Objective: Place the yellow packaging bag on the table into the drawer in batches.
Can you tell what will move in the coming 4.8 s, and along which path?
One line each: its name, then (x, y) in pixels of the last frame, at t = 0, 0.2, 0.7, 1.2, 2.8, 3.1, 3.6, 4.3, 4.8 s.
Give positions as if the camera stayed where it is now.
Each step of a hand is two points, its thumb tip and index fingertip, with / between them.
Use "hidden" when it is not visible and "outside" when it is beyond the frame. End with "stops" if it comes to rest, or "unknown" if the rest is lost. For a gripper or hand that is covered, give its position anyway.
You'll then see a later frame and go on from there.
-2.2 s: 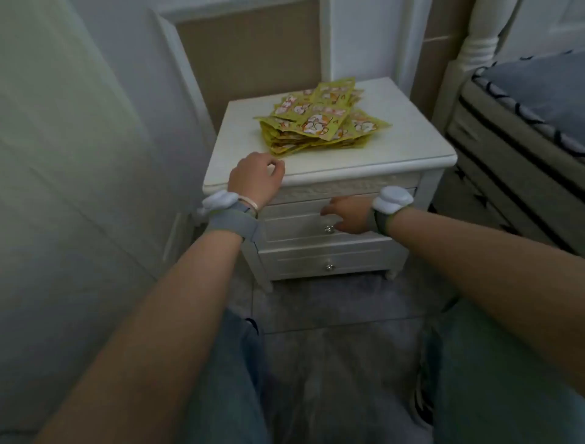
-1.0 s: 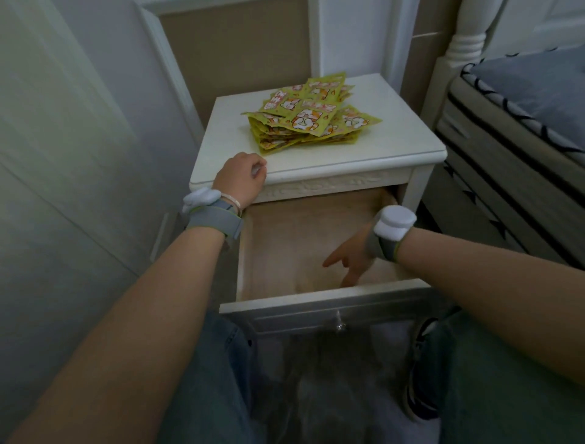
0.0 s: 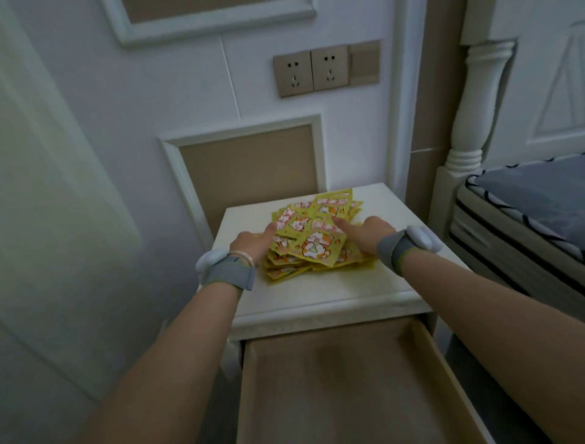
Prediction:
yellow cartoon cat packet: hidden (271, 246) (271, 250) (257, 251) (287, 387) stops
yellow cartoon cat packet: (318, 242) (319, 247) (328, 251) (339, 239) (368, 370) (345, 368) (324, 379) (324, 387) (324, 387)
left hand: (274, 220)/(262, 244) (284, 234)/(266, 247) (272, 238)/(255, 239) (252, 245)/(249, 243) (287, 388)/(271, 384) (288, 367)/(284, 369) (280, 357)/(276, 358) (258, 257)/(247, 254) (264, 264)/(237, 248)
right hand: (335, 218)/(355, 246) (313, 234)/(350, 240) (319, 247)/(341, 243) (340, 226)/(343, 229) (363, 361)/(364, 351) (344, 364)/(349, 355) (325, 363)/(338, 358) (346, 241)/(346, 254) (337, 249)/(369, 252)

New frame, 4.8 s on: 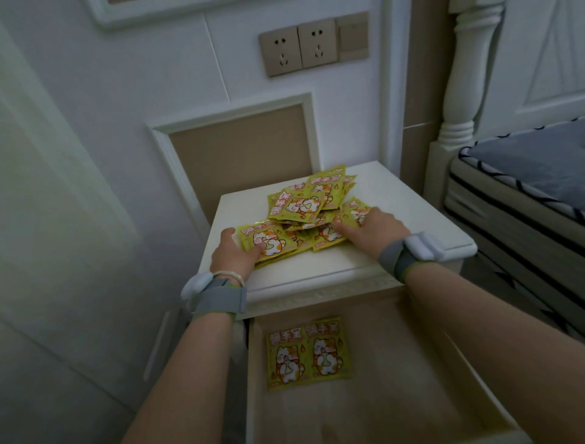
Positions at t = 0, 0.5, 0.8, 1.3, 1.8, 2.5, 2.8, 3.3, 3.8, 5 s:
yellow cartoon cat packet: (266, 240) (253, 248) (255, 241) (282, 255) (317, 295) (360, 349) (362, 341) stops
yellow cartoon cat packet: (332, 233) (347, 232) (344, 236) (361, 246) (399, 263) (424, 309) (422, 313) (410, 323) (400, 330) (401, 333)
left hand: (263, 241)/(234, 227) (247, 253)/(232, 231) (244, 248)/(233, 225) (273, 259)/(274, 248) (308, 299)/(317, 284) (357, 350)/(357, 334) (365, 356)/(356, 325) (357, 335)/(358, 327) (350, 329)/(349, 329) (282, 229)/(290, 236)
right hand: (334, 221)/(366, 223) (360, 226)/(364, 226) (355, 241)/(356, 234) (366, 253)/(363, 245) (393, 259)/(385, 255) (425, 306)/(407, 298) (424, 309)/(408, 302) (411, 313)/(404, 308) (396, 316)/(401, 285) (368, 221)/(364, 227)

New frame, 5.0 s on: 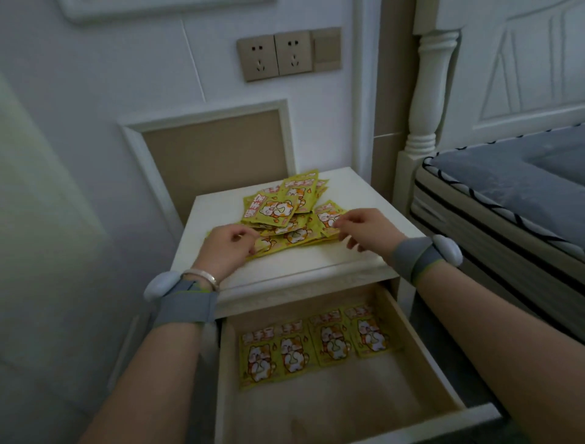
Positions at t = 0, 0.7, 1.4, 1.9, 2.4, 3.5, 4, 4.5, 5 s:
yellow cartoon cat packet: (236, 244) (233, 242) (215, 256) (232, 295) (253, 363) (267, 418) (265, 419) stops
yellow cartoon cat packet: (333, 217) (333, 220) (349, 226) (336, 269) (327, 333) (318, 368) (312, 399) (311, 411) (311, 405)
left hand: (255, 229)/(263, 236) (237, 234)/(200, 223) (214, 256)/(203, 233) (233, 301)/(233, 279) (254, 358)/(257, 349) (185, 436)/outside unknown
right hand: (337, 222)/(333, 228) (326, 216)/(348, 205) (345, 228)/(347, 223) (334, 285)/(327, 269) (314, 329)/(321, 327) (309, 361)/(314, 348) (306, 392)/(308, 387) (309, 402)/(331, 404) (282, 267)/(286, 282)

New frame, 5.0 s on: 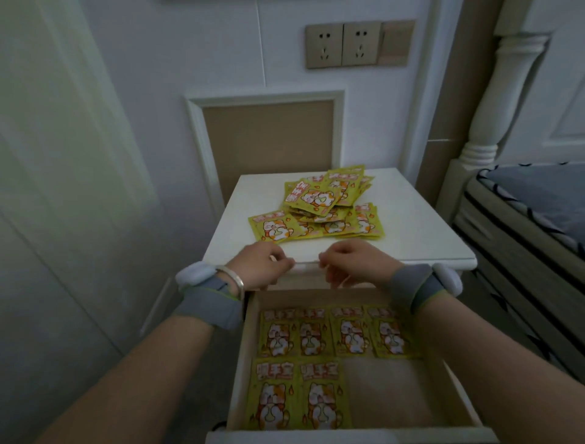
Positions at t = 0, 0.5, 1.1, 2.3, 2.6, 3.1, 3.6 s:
yellow cartoon cat packet: (273, 227) (274, 226) (266, 235) (287, 241) (307, 258) (343, 325) (374, 381)
yellow cartoon cat packet: (337, 225) (337, 225) (333, 234) (352, 246) (368, 251) (413, 286) (426, 330)
left hand: (296, 257)/(288, 267) (278, 226)/(273, 209) (271, 235)/(271, 230) (286, 233)/(289, 227) (304, 260)/(303, 226) (334, 311)/(335, 299) (372, 368)/(365, 340)
right hand: (318, 253)/(320, 267) (363, 218)/(359, 211) (338, 225)/(351, 245) (359, 240)/(364, 247) (371, 255)/(384, 221) (411, 281)/(401, 269) (422, 322)/(418, 310)

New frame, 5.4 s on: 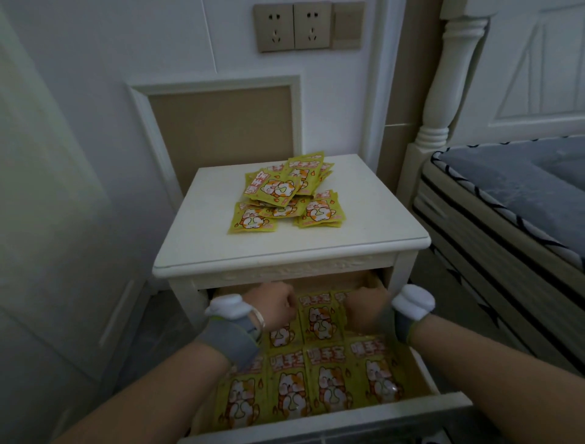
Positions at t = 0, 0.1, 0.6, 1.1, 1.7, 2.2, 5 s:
yellow cartoon cat packet: (252, 219) (252, 219) (252, 219) (255, 219) (251, 230) (254, 234) (246, 326)
yellow cartoon cat packet: (321, 209) (321, 209) (321, 209) (316, 208) (321, 217) (322, 219) (328, 274)
left hand: (296, 304)/(298, 305) (293, 290)/(295, 292) (259, 233)/(255, 217) (270, 235)/(262, 219) (262, 232)/(246, 257) (257, 232)/(241, 220) (257, 310)/(253, 306)
right hand: (347, 315)/(353, 315) (337, 300)/(348, 306) (335, 229)/(338, 221) (314, 226)/(316, 202) (317, 223)/(325, 240) (316, 219)/(336, 198) (324, 279)/(311, 271)

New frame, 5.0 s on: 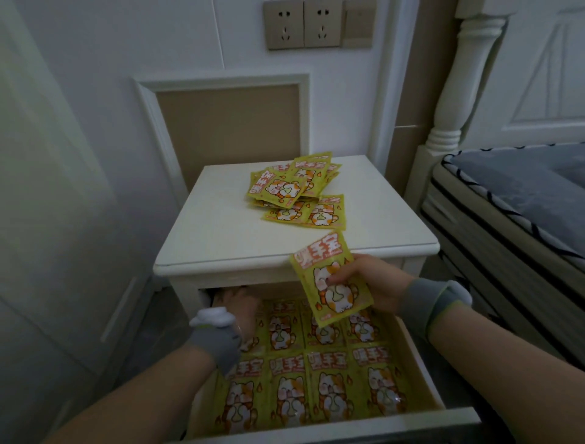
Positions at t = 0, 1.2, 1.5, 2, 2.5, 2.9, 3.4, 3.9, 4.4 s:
yellow cartoon cat packet: (332, 278) (286, 321) stops
yellow cartoon cat packet: (289, 212) (289, 212) (289, 212) (289, 212) (290, 214) (290, 222) (282, 233) (286, 233) (263, 239)
yellow cartoon cat packet: (325, 212) (325, 212) (325, 212) (325, 212) (326, 212) (331, 226) (335, 234) (332, 230) (327, 235)
left hand: (258, 312)/(254, 308) (249, 285)/(240, 297) (255, 276)/(248, 293) (293, 239)/(288, 226) (310, 235)/(300, 209) (311, 243)/(302, 225) (287, 231)/(260, 213) (291, 242)/(277, 188) (264, 240)/(272, 221)
right hand: (328, 284)/(315, 274) (289, 317)/(300, 315) (291, 296)/(296, 308) (346, 221)/(339, 219) (320, 228)/(319, 204) (329, 221)/(340, 237) (332, 230)/(361, 227) (329, 231)/(345, 210) (330, 233)/(332, 214)

